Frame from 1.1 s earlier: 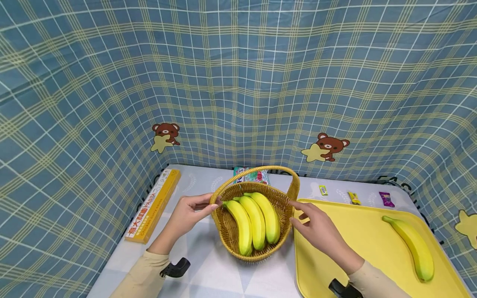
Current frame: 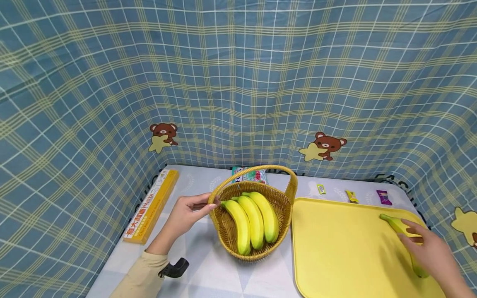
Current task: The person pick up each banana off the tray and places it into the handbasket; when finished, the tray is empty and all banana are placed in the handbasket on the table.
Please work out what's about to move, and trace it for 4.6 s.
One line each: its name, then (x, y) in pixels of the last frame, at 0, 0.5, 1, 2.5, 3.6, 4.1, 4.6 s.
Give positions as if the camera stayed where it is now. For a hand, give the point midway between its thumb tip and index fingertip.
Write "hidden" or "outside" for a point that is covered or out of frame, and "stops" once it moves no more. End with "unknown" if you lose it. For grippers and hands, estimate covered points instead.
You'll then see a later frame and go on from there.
yellow banana: (411, 241) (411, 241) (413, 241) (368, 230) (280, 224) (245, 221) (234, 223)
right hand: (399, 227) (417, 240) (415, 239) (360, 222) (270, 218) (237, 213) (222, 215)

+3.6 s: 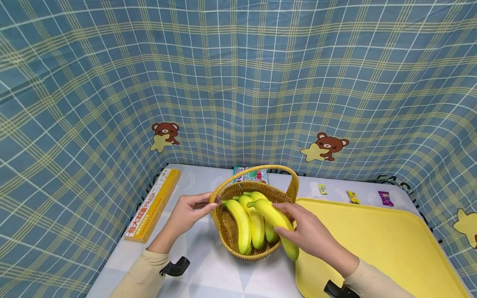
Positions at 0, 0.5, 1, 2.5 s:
yellow banana: (282, 224) (247, 221) (235, 223) (230, 229)
right hand: (272, 218) (238, 213) (224, 215) (224, 229)

